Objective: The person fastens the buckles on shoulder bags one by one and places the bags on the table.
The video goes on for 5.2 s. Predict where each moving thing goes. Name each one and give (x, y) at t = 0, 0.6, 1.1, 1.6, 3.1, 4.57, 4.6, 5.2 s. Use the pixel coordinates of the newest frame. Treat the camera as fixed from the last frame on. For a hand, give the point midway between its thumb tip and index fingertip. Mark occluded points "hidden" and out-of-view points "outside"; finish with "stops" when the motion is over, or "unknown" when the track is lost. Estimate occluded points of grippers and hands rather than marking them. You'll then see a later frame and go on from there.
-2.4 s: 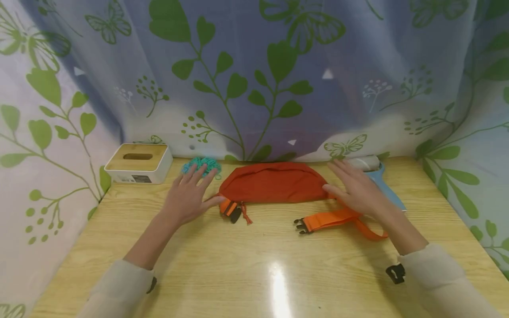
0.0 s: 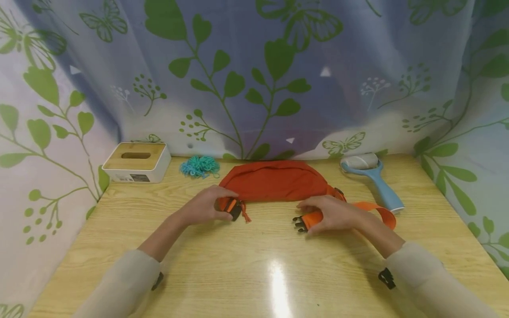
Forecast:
left hand: (237, 205) (236, 197) (235, 194) (235, 190) (240, 190) stops
right hand: (300, 217) (302, 221) (299, 214) (299, 201) (289, 192) (275, 194) (274, 194) (269, 194)

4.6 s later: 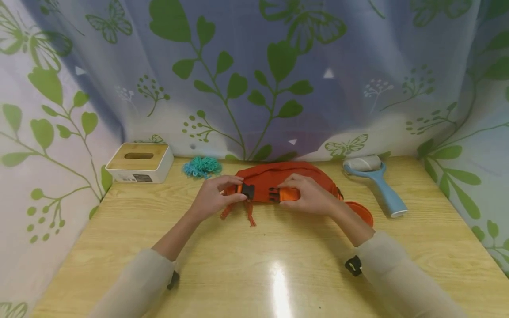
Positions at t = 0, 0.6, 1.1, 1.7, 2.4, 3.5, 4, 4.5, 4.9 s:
orange waist bag with buckle strap: (278, 178) (280, 175) (281, 173) (282, 172) (284, 171) (284, 170) stops
right hand: (277, 195) (271, 196) (270, 194) (265, 194) (263, 193) (264, 189) (261, 186) stops

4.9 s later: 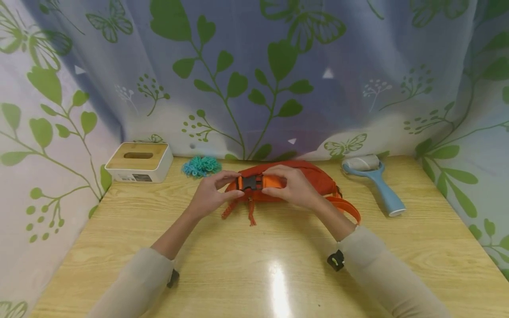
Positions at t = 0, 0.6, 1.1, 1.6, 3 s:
orange waist bag with buckle strap: (285, 166) (285, 166) (285, 166) (285, 166) (285, 178)
left hand: (242, 183) (243, 184) (244, 184) (246, 184) (248, 203)
right hand: (262, 182) (262, 183) (263, 185) (261, 184) (264, 205)

